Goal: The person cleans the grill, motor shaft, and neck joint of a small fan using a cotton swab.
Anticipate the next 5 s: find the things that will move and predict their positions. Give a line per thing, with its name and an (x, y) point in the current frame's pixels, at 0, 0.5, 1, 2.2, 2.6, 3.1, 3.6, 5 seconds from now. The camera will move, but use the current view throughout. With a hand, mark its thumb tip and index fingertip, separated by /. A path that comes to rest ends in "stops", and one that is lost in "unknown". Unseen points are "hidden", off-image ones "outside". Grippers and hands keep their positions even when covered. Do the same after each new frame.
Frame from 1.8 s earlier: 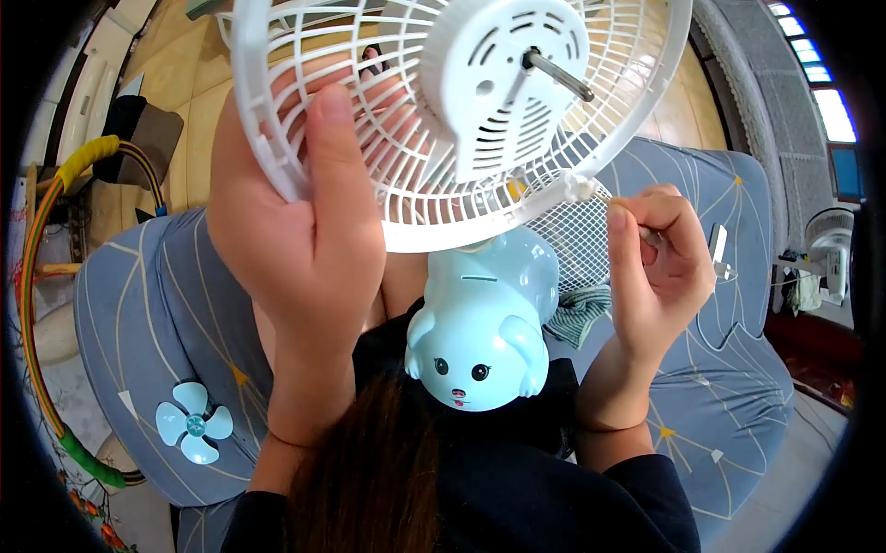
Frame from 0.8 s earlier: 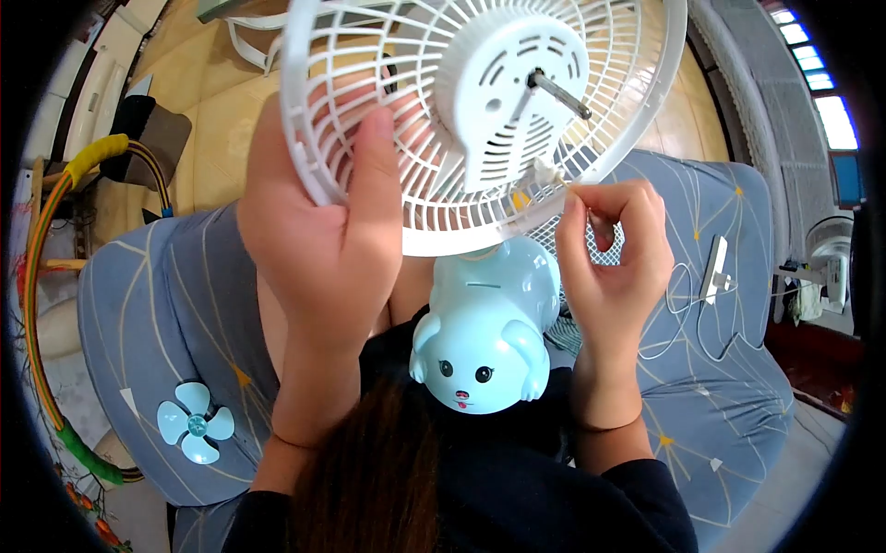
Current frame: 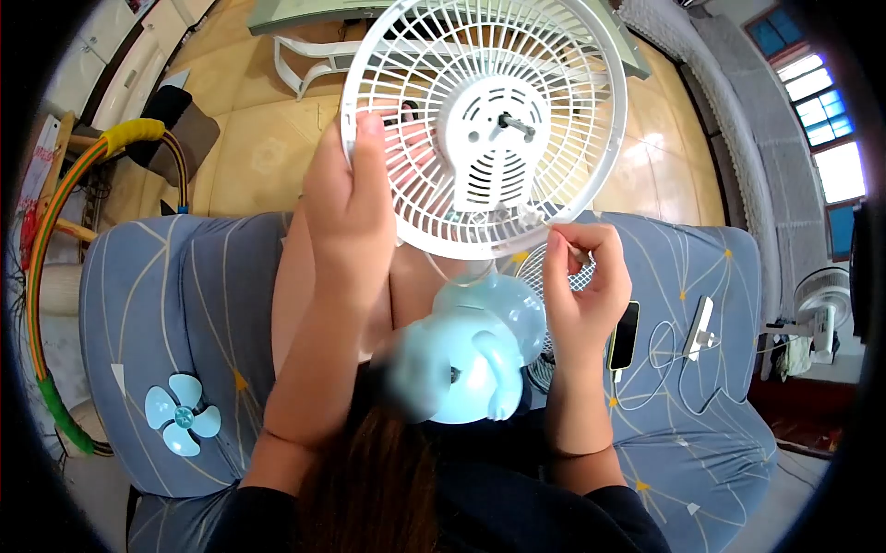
small white fan with blue puppy-shaped base: (494, 177) (458, 268) (485, 282) (468, 283) stops
cotton swab: (554, 228) (545, 274) (518, 292) (497, 283) (505, 281) (497, 274) stops
left hand: (379, 119)/(393, 110) (445, 158)/(443, 172) (488, 185)/(481, 192) (426, 275)/(462, 250) (420, 276)/(461, 250) (419, 275)/(466, 253) (420, 271)/(462, 249) (427, 276)/(461, 254)
right hand: (547, 241)/(557, 239) (541, 278)/(547, 276) (510, 295)/(515, 291) (485, 285)/(483, 271) (493, 283)/(496, 272) (487, 277)/(489, 265) stops

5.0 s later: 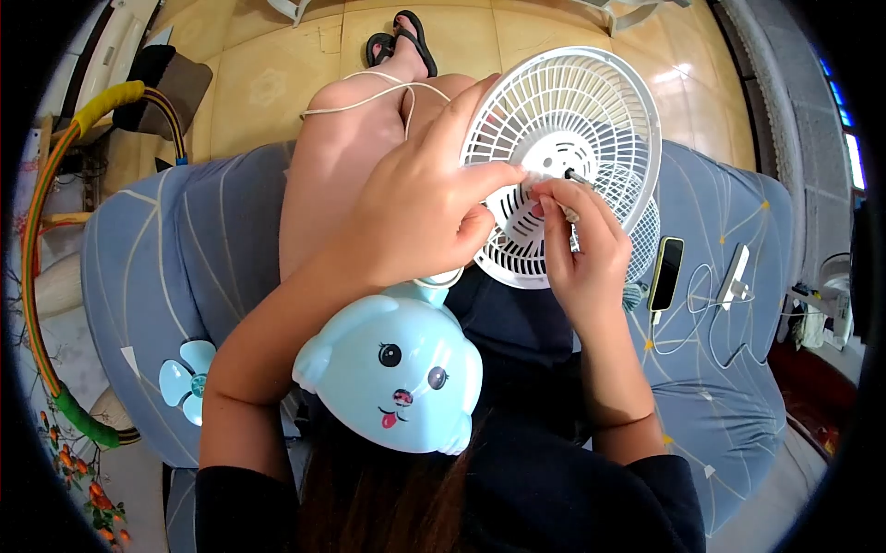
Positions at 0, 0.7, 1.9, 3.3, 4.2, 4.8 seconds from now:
cotton swab: (551, 199) (549, 211) (551, 203) (555, 191) (557, 200) (600, 199)
left hand: (468, 206)/(513, 177) (463, 196)/(517, 161) (462, 197)/(506, 159) (468, 201)/(512, 163) (463, 196)/(509, 161) (460, 196)/(504, 161)
right hand: (542, 205)/(543, 186) (541, 217)/(540, 199) (542, 207)/(537, 195) (551, 192)/(547, 178) (549, 203)/(546, 187) (601, 198)/(587, 187)

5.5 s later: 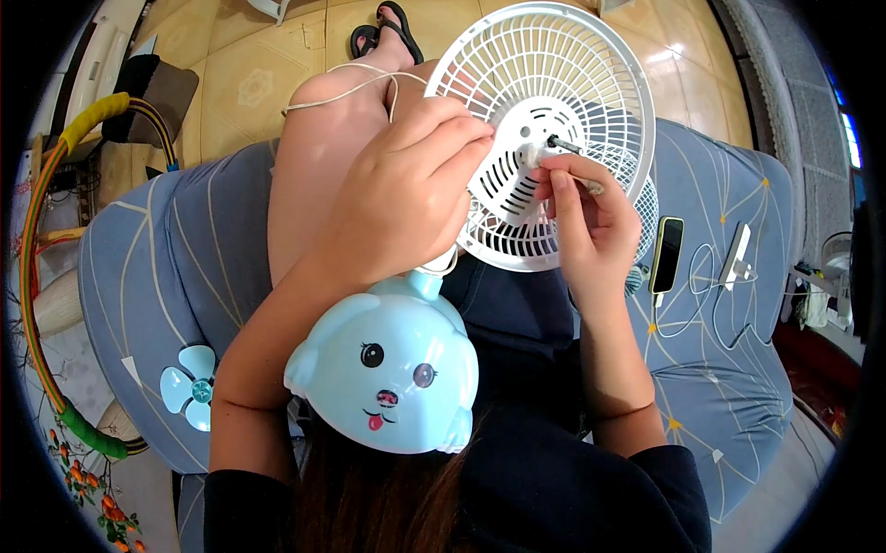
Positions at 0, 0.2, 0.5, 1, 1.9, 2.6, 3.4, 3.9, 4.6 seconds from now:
cotton swab: (565, 173) (556, 170) (560, 178) (546, 179) (528, 176) (545, 189) (537, 190) (542, 192) (549, 193)
right hand: (553, 175)/(543, 164) (545, 174)/(542, 159) (554, 181)/(549, 170) (533, 182)/(528, 170) (521, 182)/(518, 166) (534, 193)/(529, 182) (525, 192)/(520, 177) (530, 197)/(527, 184) (537, 195)/(532, 184)

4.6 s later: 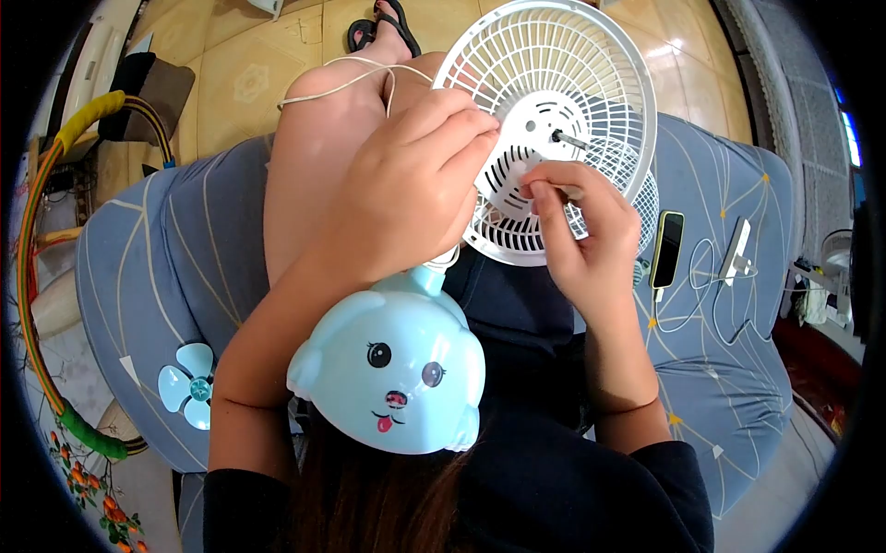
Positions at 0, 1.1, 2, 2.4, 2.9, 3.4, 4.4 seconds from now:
cotton swab: (550, 185) (532, 168) (531, 180) (523, 182) (526, 186) (527, 184) (517, 183)
right hand: (538, 187)/(533, 176) (524, 175)/(518, 160) (519, 183)/(512, 172) (512, 186)/(508, 173) (518, 188)/(510, 175) (518, 186)/(511, 175) (509, 188)/(505, 175)

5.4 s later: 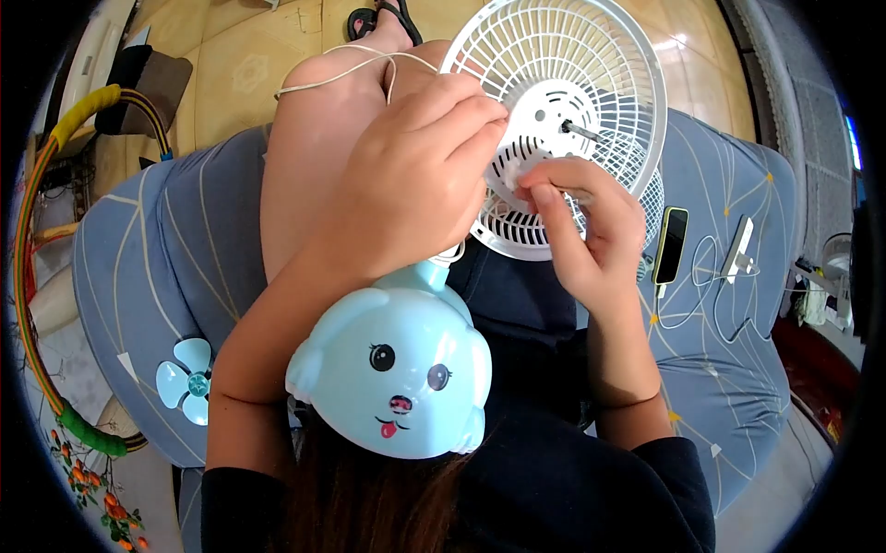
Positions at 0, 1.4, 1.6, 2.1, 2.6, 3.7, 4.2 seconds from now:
cotton swab: (545, 187) (570, 170) (569, 173) (571, 170) (561, 167) (568, 181) (532, 183)
left hand: (457, 165)/(507, 124) (492, 174)/(507, 159) (493, 175)/(509, 155) (486, 170)/(505, 156) (496, 169)/(505, 157) (472, 148)/(523, 110) (461, 156)/(519, 115)
right hand: (538, 186)/(529, 176) (569, 169)/(549, 158) (564, 178)/(547, 162) (578, 170)/(556, 156) (573, 163)/(552, 161) (553, 175)/(549, 184) (523, 191)/(533, 187)

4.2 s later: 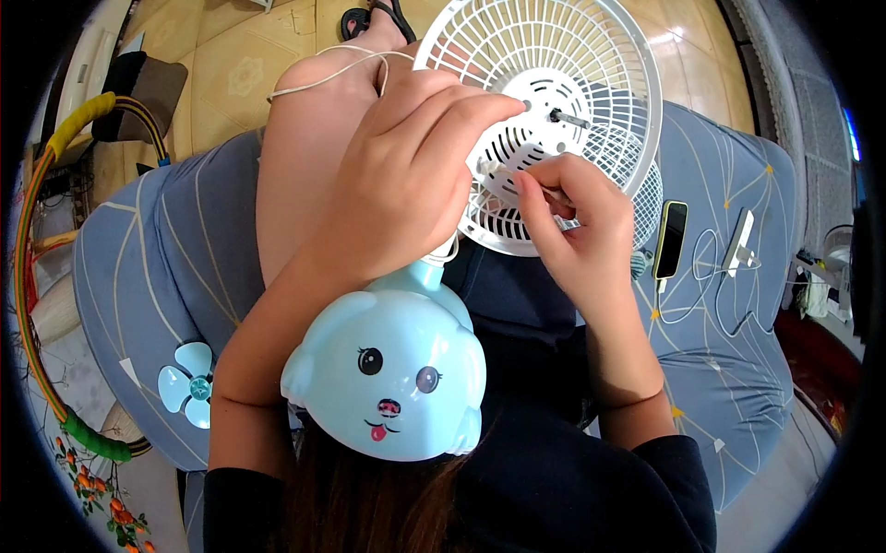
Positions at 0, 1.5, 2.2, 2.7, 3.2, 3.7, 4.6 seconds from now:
cotton swab: (525, 180) (535, 188) (529, 190) (566, 189) (583, 162) (611, 141) (606, 138)
left hand: (452, 154)/(508, 111) (427, 150)/(507, 108) (422, 149)/(499, 108) (414, 147)/(483, 103) (412, 156)/(488, 111) (425, 157)/(480, 140) (435, 160)/(487, 141)
right hand: (516, 188)/(526, 184) (529, 194)/(542, 193) (520, 193)/(531, 198) (563, 192)/(573, 197) (577, 172)/(590, 174) (612, 148)/(622, 154) (606, 149)/(619, 153)

